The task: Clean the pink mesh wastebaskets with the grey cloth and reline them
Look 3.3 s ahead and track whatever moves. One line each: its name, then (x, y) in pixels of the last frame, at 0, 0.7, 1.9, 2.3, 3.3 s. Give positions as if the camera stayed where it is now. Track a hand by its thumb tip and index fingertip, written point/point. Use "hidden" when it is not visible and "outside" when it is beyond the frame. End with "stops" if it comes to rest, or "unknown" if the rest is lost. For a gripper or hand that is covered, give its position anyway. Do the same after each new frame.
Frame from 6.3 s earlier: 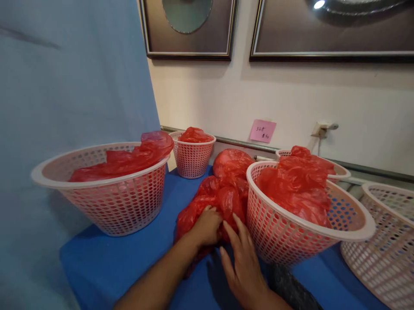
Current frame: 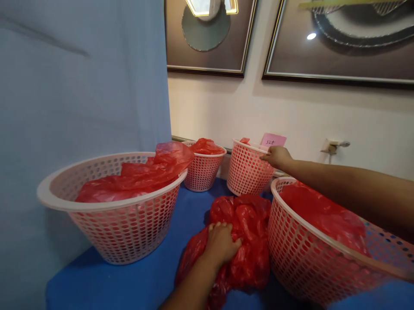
pink mesh wastebasket: (251, 169) hidden (264, 171) stops
pink mesh wastebasket with red bag: (327, 250) (327, 250) (327, 250) (327, 250) (345, 246)
bunch of red plastic bags: (230, 245) (229, 245) (233, 228) (260, 250) (239, 237)
red plastic bag: (250, 171) hidden (254, 163) stops
left hand: (241, 239)/(233, 232) (241, 239)/(234, 234) (241, 218)/(233, 207) (300, 242)/(292, 210) (272, 261)/(249, 228)

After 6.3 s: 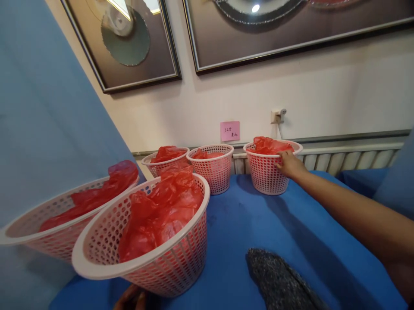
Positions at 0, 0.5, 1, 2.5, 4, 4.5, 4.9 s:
pink mesh wastebasket with red bag: (158, 237) (158, 237) (158, 237) (154, 262) hidden hidden (125, 252)
pink mesh wastebasket with red bag: (270, 167) (254, 185) (253, 205) (245, 214) (221, 213) (222, 210) (222, 201)
right hand: (275, 162)/(278, 154) (265, 181)/(268, 182) (272, 198)/(273, 198) (262, 212)/(265, 205) (243, 217)/(239, 193) (249, 207)/(247, 187) (279, 218)/(279, 205)

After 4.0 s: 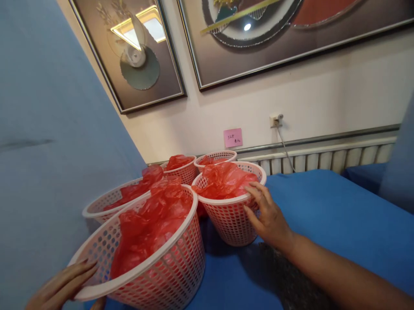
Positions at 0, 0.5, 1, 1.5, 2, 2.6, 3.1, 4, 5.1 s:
right hand: (249, 207)/(245, 187) (254, 200)/(252, 182) (284, 211)/(283, 200) (288, 224)/(284, 219) (292, 213)/(287, 212) (295, 211)/(293, 217) outside/(347, 172) (337, 154)/(318, 175) (298, 171)/(288, 177)

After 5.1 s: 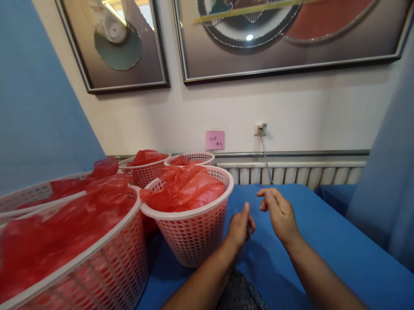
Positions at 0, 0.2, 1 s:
pink mesh wastebasket with red bag: (190, 217) (190, 217) (278, 186)
right hand: (266, 192)/(257, 196) (219, 224)/(219, 194) (283, 220)/(288, 215)

